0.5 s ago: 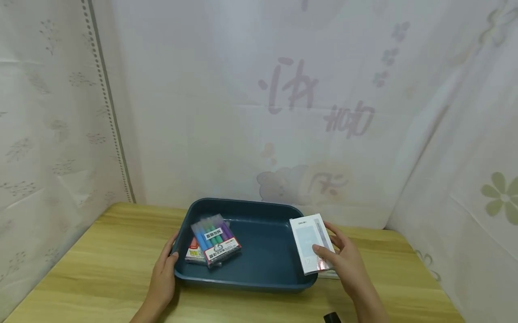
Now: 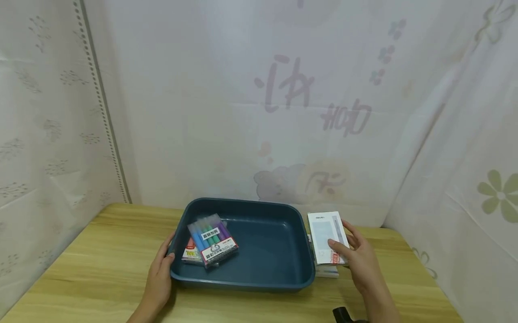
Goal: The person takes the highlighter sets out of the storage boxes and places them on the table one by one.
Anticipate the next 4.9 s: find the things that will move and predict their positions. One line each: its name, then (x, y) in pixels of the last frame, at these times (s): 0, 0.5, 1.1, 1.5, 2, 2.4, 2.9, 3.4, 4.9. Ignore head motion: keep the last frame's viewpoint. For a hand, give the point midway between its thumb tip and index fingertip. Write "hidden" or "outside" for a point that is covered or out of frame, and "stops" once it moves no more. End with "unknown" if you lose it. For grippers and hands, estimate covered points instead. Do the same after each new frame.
white highlighter box with red label: (329, 238) (343, 239) (348, 243) (349, 246) (349, 248) (347, 251) stops
right hand: (345, 230) (361, 234) (367, 239) (367, 243) (365, 245) (364, 248) stops

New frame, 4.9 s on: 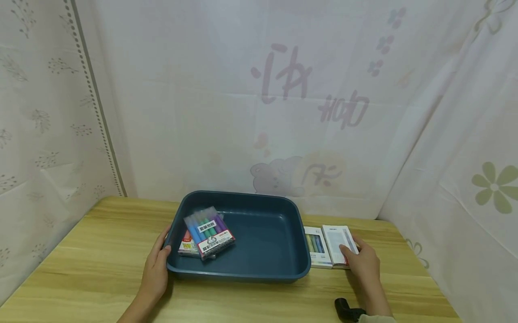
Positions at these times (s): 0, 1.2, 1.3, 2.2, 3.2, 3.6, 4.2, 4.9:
right hand: (358, 241) (357, 242) (357, 241) (341, 222) (287, 203) (269, 203) (251, 211) (238, 221)

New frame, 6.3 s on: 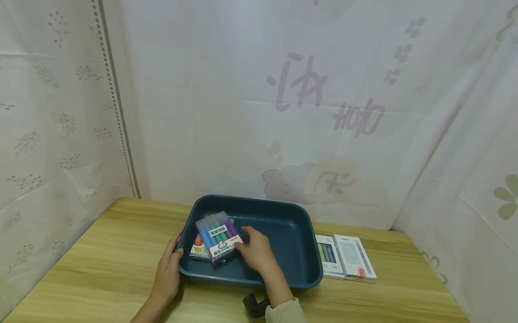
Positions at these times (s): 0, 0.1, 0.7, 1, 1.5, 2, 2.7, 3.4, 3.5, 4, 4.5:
clear pack of blue, green and purple highlighters: (219, 236) (219, 236) (222, 239) (223, 241) (221, 242) (225, 246) stops
right hand: (247, 236) (247, 237) (248, 242) (248, 243) (244, 244) (245, 244) (245, 250) (246, 246) (246, 245) (245, 236) (245, 237)

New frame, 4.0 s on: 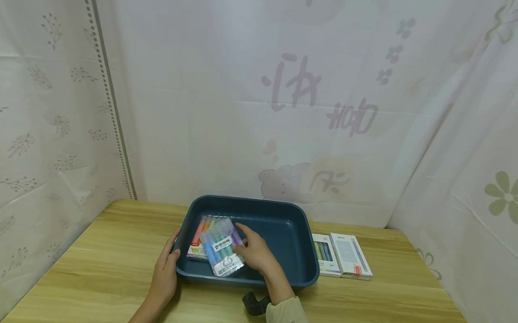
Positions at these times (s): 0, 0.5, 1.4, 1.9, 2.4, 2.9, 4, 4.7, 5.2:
clear pack of blue, green and purple highlighters: (223, 247) (224, 247) (227, 244) (233, 232) (243, 233) (259, 233) (300, 232) (331, 226) (349, 227)
right hand: (242, 236) (242, 237) (246, 232) (254, 221) (264, 223) (282, 223) (324, 221) (356, 218) (375, 219)

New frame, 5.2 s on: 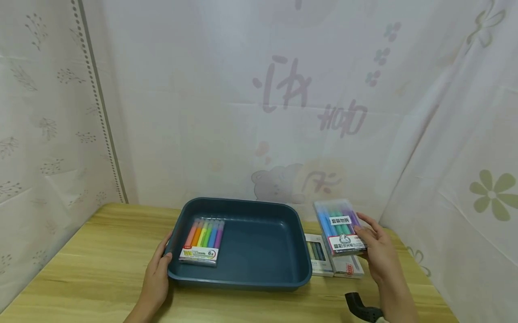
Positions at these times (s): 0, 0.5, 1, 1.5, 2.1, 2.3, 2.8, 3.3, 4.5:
clear pack of blue, green and purple highlighters: (341, 226) (354, 228) (361, 234) (364, 240) (368, 247) (368, 249) (369, 250) (375, 252) (368, 254)
right hand: (366, 218) (381, 223) (387, 230) (391, 236) (397, 244) (396, 245) (396, 247) (405, 248) (390, 251)

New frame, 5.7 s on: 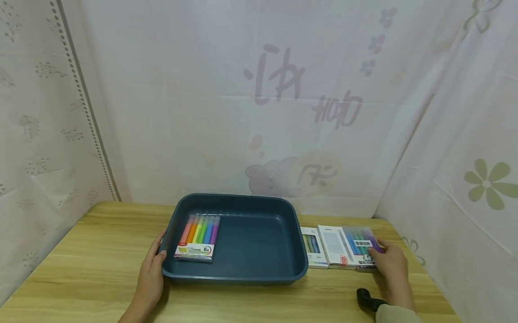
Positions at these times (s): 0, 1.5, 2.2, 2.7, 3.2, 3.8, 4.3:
right hand: (387, 246) (376, 232) (342, 223) (312, 223) (281, 222) (251, 232) (234, 236)

